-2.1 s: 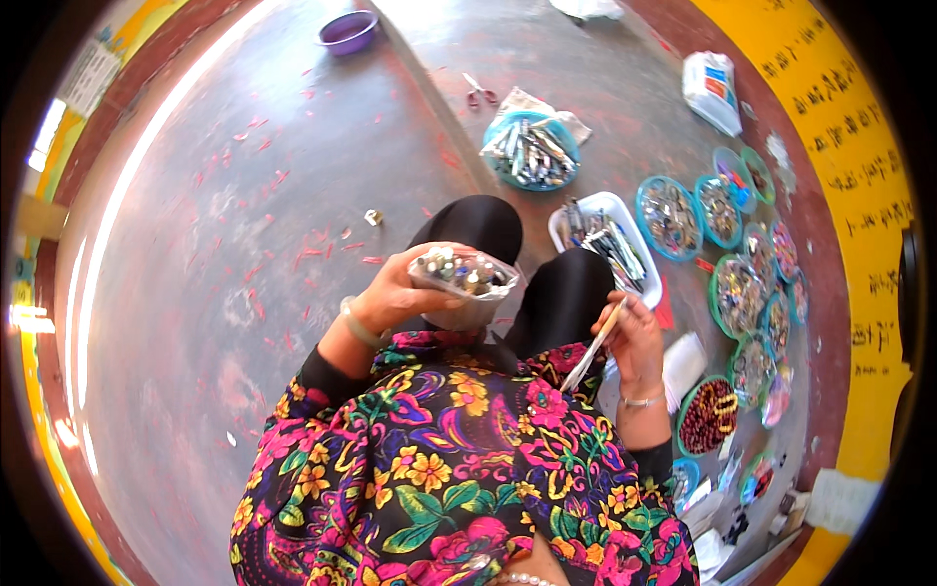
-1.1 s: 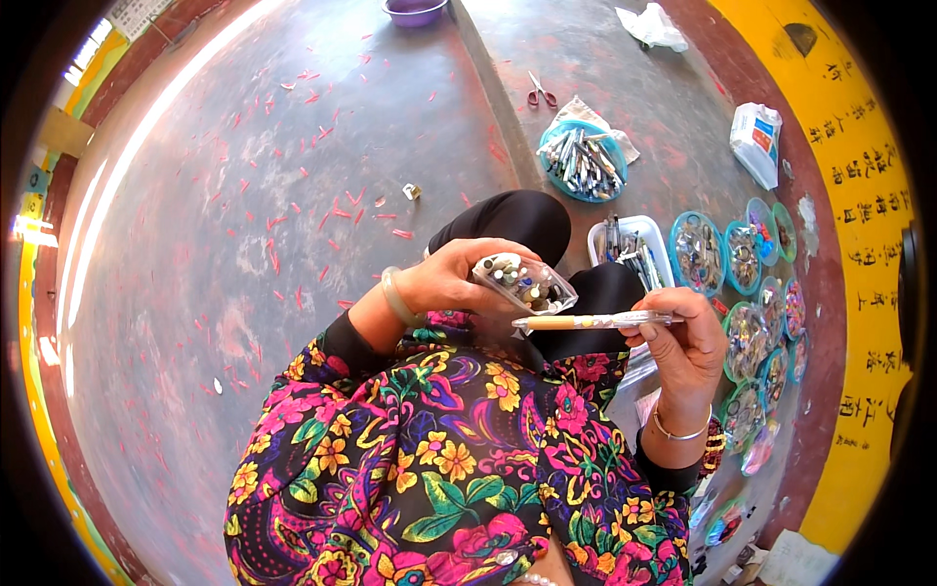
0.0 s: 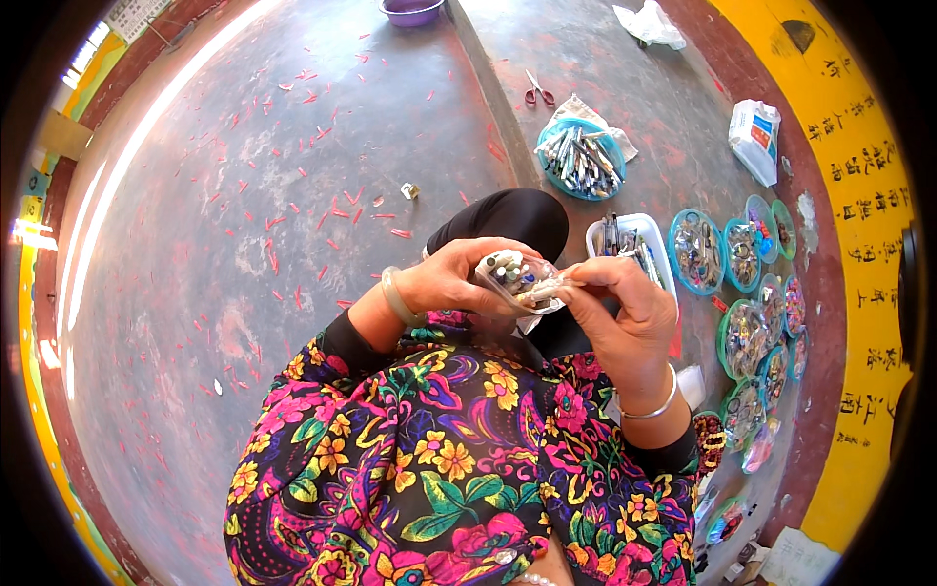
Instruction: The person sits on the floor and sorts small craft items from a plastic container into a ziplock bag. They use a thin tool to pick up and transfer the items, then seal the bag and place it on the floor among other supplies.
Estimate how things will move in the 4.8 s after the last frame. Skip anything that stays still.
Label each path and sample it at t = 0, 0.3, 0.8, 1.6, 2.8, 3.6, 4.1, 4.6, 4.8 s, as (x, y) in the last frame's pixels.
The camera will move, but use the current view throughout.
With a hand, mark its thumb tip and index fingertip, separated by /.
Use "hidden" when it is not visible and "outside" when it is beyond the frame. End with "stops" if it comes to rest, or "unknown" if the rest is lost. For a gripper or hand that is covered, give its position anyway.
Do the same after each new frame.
clear plastic bag of pens: (520, 281) (511, 274) (506, 268) (501, 267) (463, 272) (390, 307) (395, 304) (397, 306) (404, 306)
orange and white patterned pen: (545, 287) (526, 287) hidden hidden hidden hidden hidden hidden hidden
white pen: hidden (540, 229) hidden hidden hidden (644, 247) (655, 299) (555, 359) (558, 357)
left hand: (507, 313)/(539, 258) (508, 311)/(536, 254) (509, 307)/(531, 244) (496, 297)/(517, 238) (449, 298)/(461, 228) (386, 332)/(375, 264) (396, 324)/(390, 260) (398, 328)/(396, 265) (405, 329)/(406, 263)
right hand: (564, 291)/(574, 274) (539, 290)/(544, 275) (509, 316)/(524, 279) (564, 293)/(561, 281) (655, 262)/(654, 252) (658, 252)/(660, 244) (701, 292)/(692, 281) (557, 385)/(539, 374) (562, 378)/(552, 362)

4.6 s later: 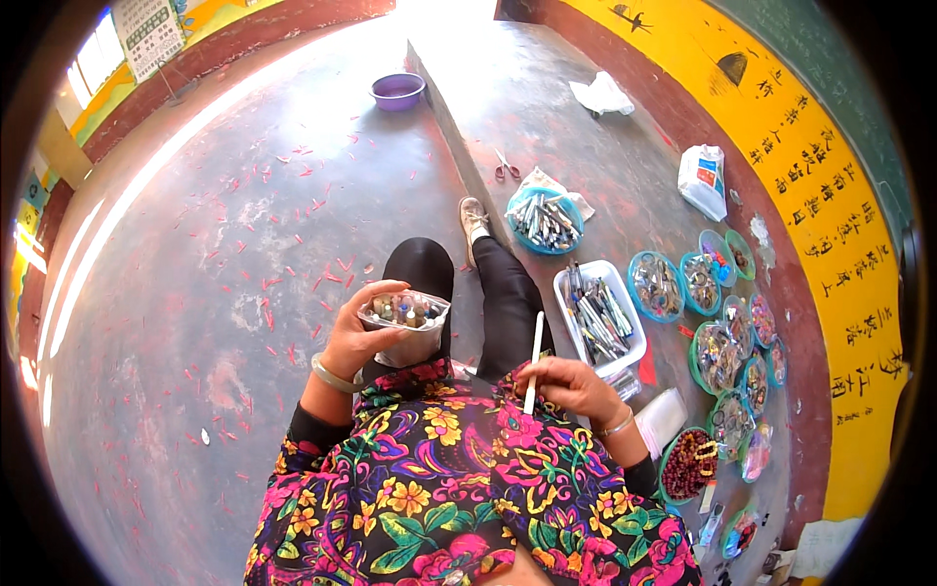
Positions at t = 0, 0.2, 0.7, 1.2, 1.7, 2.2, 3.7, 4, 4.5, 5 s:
clear plastic bag of pens: (404, 316) (411, 315) (430, 309) (442, 296) (429, 261) (426, 264) (429, 261) (425, 265) (428, 270) (431, 273)
white pen: (534, 362) (537, 363) (554, 273) (483, 261) (456, 242) (445, 252) hidden hidden hidden hidden
left hand: (405, 334)/(403, 286) (412, 333)/(412, 283) (432, 327)/(437, 282) (441, 312)/(450, 273) (430, 276)/(435, 239) (431, 285)/(436, 241) (431, 284)/(433, 242) (425, 284)/(426, 246) (428, 289)/(428, 249) (434, 294)/(433, 253)
right hand: (540, 385)/(523, 376) (543, 381)/(532, 367) (567, 269)/(596, 224) (495, 259)/(498, 227) (464, 239)/(465, 219) (450, 255)/(448, 242) (454, 265)/(452, 259) (491, 260)/(484, 243) (585, 296)/(590, 289) (572, 305)/(572, 305)

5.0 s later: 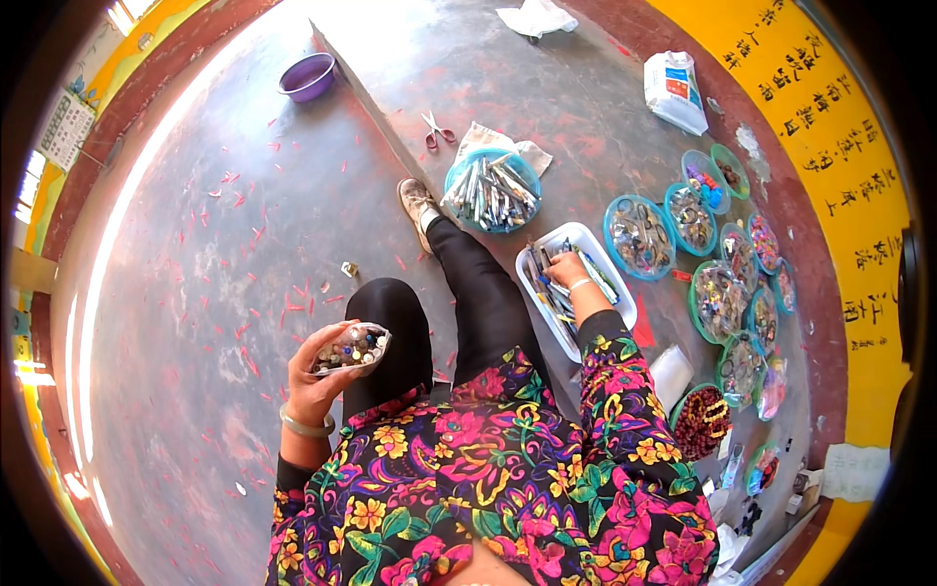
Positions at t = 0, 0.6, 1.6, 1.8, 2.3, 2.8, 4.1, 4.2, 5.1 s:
clear plastic bag of pens: (348, 350) (353, 350) (346, 348) (345, 349) (344, 337) (336, 348) (331, 349) (330, 348) (336, 341)
black pen: hidden (597, 279) (492, 370) (491, 371) (410, 328) (310, 328) (331, 351) hidden hidden
left hand: (359, 372)/(344, 324) (359, 371)/(348, 325) (352, 368)/(343, 322) (351, 370)/(343, 321) (347, 368)/(340, 307) (297, 342)/(338, 304) (297, 332)/(337, 305) (299, 330)/(335, 304) (342, 374)/(329, 304)
right hand: (549, 272)/(550, 270) (614, 278)/(605, 265) (500, 382)/(482, 371) (503, 385)/(483, 376) (427, 315)/(431, 241) (320, 308)/(307, 263) (341, 355)/(328, 346) (342, 354)/(330, 348) (386, 339)/(367, 327)

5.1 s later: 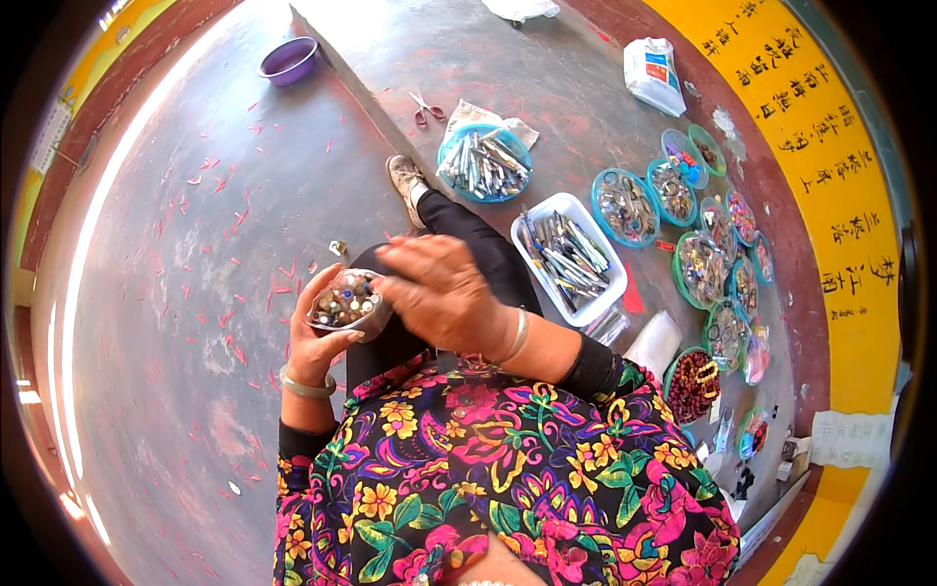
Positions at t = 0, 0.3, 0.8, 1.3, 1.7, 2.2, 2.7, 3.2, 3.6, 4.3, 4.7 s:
cream pen with clip: hidden hidden hidden (597, 244) (561, 265) (490, 332) (463, 272) (362, 291) (357, 295) (354, 311) hidden
left hand: (359, 335)/(338, 266) (357, 325)/(337, 266) (361, 332)/(341, 273) (364, 331)/(345, 272) (365, 333)/(345, 273) (359, 326)/(344, 269) (364, 325)/(350, 262) (373, 329)/(360, 260) (373, 330)/(359, 261) (371, 322)/(356, 258) (366, 323)/(349, 258)
right hand: (409, 293)/(390, 279) (552, 259)/(549, 251) (564, 266)/(564, 259) (619, 240)/(617, 237) (583, 242)/(585, 223) (504, 337)/(487, 331) (482, 262)/(501, 190) (380, 286)/(380, 237) (372, 290)/(359, 265) (361, 305)/(358, 297) (363, 316)/(356, 306)

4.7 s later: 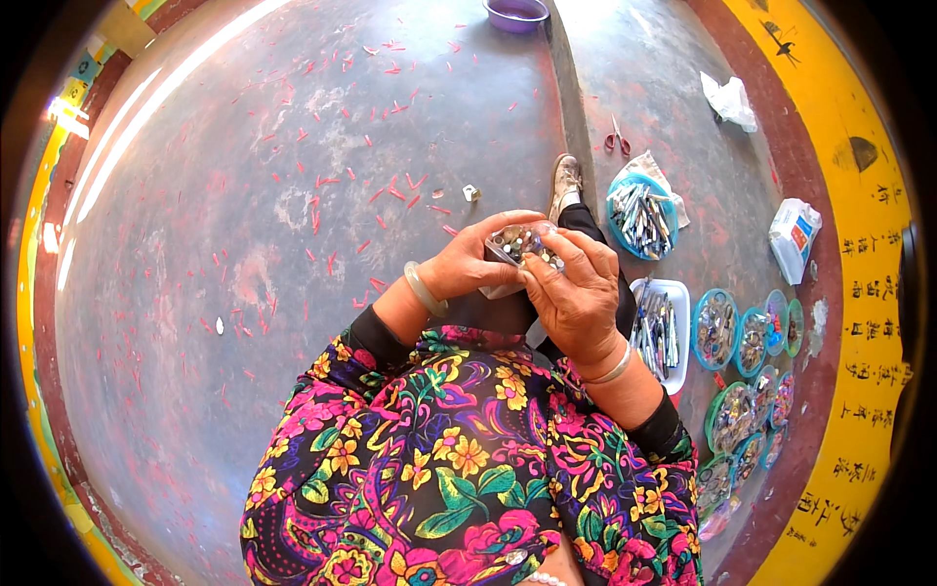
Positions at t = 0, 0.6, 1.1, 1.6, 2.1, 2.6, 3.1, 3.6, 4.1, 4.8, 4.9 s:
clear plastic bag of pens: (518, 252) (498, 231) (514, 250) (507, 253) (509, 255) (504, 250) (506, 249) (518, 249) (526, 252) (517, 254) (515, 252)
yellow pen with clear cap: hidden hidden hidden hidden (662, 357) (656, 351) (604, 352) (669, 308) (598, 272) (529, 266) (525, 269)
left hand: (527, 278)/(543, 215) (515, 269)/(521, 207) (510, 266)/(512, 199) (498, 266)/(501, 202) (503, 270)/(505, 208) (499, 266)/(502, 207) (507, 274)/(518, 212) (519, 283)/(528, 208) (530, 290)/(534, 204) stops
right hand: (535, 272)/(540, 260) (525, 282)/(530, 254) (643, 344)/(652, 330) (631, 357)/(637, 348) (673, 356)/(674, 351) (694, 346)/(697, 335) (601, 374)/(595, 362) (667, 316)/(724, 283) (629, 281)/(648, 242) (536, 269)/(539, 250) (535, 266)/(535, 250)

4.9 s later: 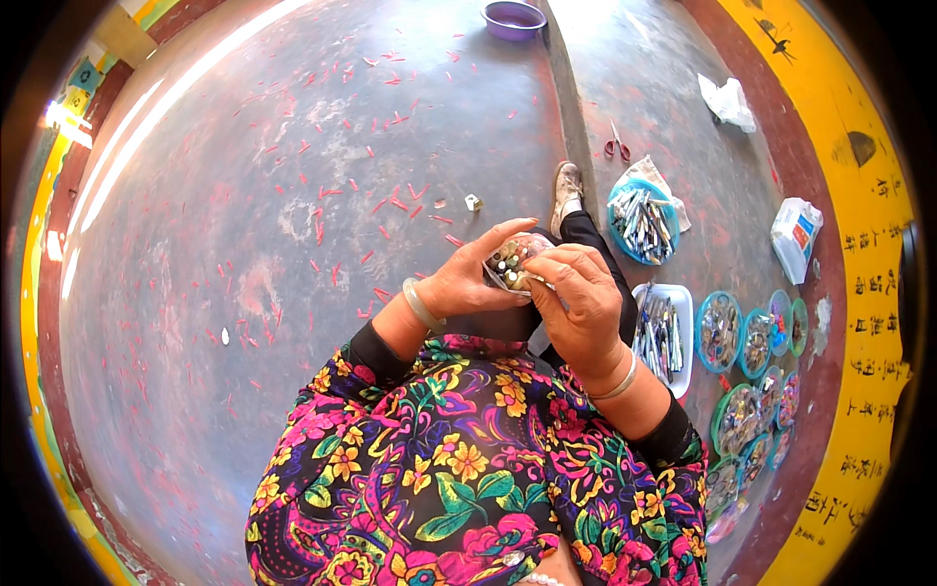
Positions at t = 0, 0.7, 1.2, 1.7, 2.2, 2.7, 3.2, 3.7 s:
clear plastic bag of pens: (514, 264) (517, 259) (514, 259) (506, 253) (523, 249) stops
left hand: (526, 303)/(536, 221) (525, 300)/(535, 220) (525, 300)/(528, 217) (515, 287)/(519, 215) (526, 281)/(539, 208) stops
right hand: (533, 278)/(533, 262) (537, 277)/(539, 261) (519, 282)/(517, 269) (533, 284)/(531, 257) (531, 282)/(531, 250) (542, 261)/(544, 240) (540, 259)/(535, 249) (582, 262)/(578, 243)

